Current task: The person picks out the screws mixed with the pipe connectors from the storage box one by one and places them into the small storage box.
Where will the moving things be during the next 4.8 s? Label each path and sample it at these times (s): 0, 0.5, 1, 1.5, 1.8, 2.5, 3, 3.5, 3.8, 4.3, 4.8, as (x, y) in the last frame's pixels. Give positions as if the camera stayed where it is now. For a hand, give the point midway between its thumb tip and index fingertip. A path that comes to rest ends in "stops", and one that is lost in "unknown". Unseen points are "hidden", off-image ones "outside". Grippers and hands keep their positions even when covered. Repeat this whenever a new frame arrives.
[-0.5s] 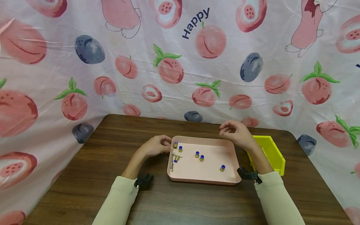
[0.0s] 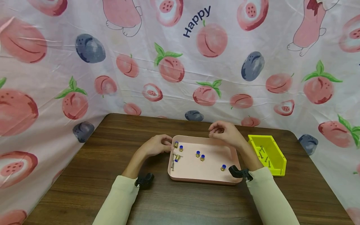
small silver screw: (179, 156) (179, 156) (179, 156) (179, 156) (179, 156) (179, 156) (180, 155) (179, 155) (180, 156) (182, 154) (188, 147)
right hand: (204, 133) (195, 137) (189, 141) (184, 145) (181, 148) (177, 153) (176, 154) (176, 155) (177, 155) (180, 152) (186, 146)

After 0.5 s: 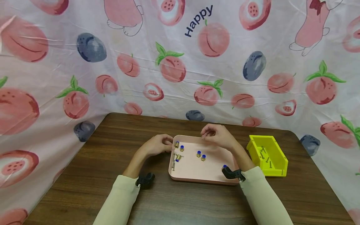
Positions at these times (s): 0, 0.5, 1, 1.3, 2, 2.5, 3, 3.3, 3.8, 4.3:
small silver screw: (180, 156) (180, 156) (180, 156) (180, 156) (180, 156) (180, 155) (180, 155) (181, 156) (182, 154) (189, 147)
right hand: (196, 137) (190, 141) (185, 145) (182, 148) (177, 153) (177, 154) (177, 155) (178, 155) (181, 152) (187, 146)

